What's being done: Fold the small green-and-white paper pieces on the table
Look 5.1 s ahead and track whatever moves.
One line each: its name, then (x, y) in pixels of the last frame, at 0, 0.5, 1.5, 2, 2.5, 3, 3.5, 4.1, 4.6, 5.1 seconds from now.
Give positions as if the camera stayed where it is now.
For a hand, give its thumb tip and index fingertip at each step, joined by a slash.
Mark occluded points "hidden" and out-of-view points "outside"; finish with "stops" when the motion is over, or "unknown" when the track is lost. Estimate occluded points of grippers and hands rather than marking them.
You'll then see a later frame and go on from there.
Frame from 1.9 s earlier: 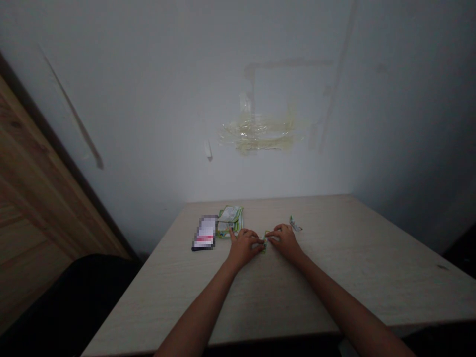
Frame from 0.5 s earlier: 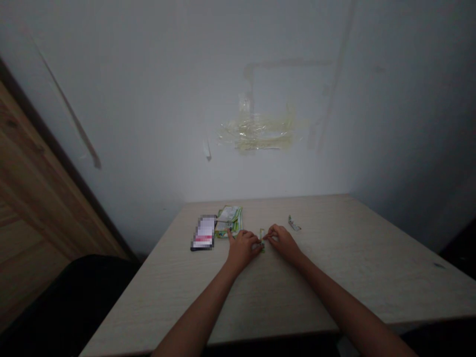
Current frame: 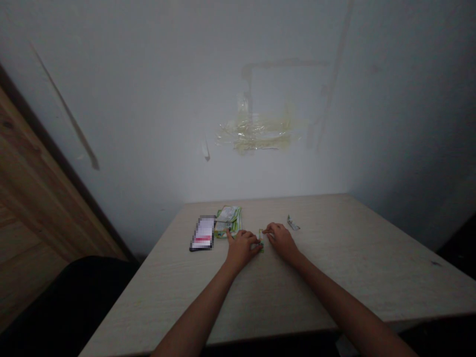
right hand: (270, 235)/(266, 232) (271, 234)/(266, 228) (266, 239)/(266, 236) (266, 241)/(266, 236) (266, 247)/(265, 236) (265, 249)/(265, 236) (266, 244)/(266, 235) (266, 251)/(265, 235) (268, 243)/(265, 243) (266, 236)/(264, 234)

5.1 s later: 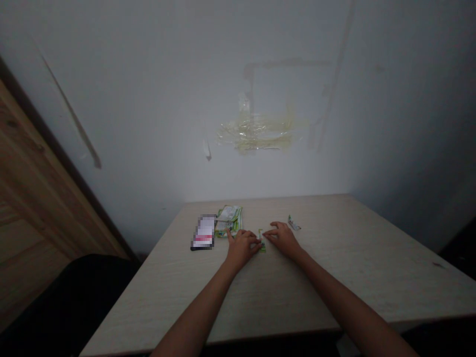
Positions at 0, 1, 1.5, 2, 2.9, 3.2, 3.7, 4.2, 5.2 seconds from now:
right hand: (267, 235)/(265, 233) (266, 237)/(265, 235) (266, 242)/(265, 235) (267, 252)/(264, 234) (268, 241)/(266, 241) (268, 236)/(266, 235) stops

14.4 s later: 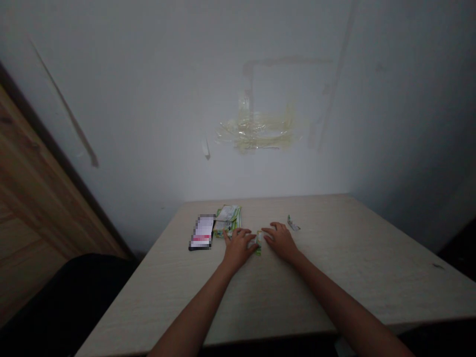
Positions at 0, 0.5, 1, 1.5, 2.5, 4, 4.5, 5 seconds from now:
right hand: (266, 236)/(263, 229) (267, 237)/(263, 229) (265, 234)/(265, 235) (265, 234)/(263, 235) (263, 236)/(263, 236) (268, 237)/(267, 237) (269, 238)/(267, 239) (270, 241)/(267, 241)

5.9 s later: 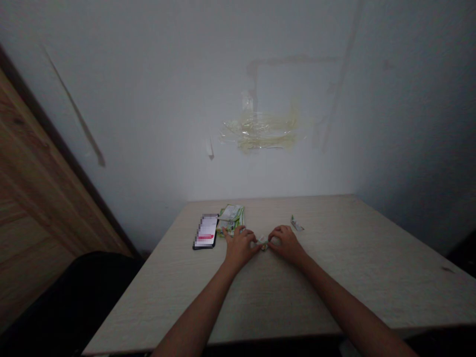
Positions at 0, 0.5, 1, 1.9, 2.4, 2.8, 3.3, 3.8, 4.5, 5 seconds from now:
left hand: (261, 246)/(258, 244) (264, 247)/(258, 243) (265, 248)/(259, 243) (265, 246)/(261, 242) (265, 247)/(265, 241) (266, 246)/(265, 238) stops

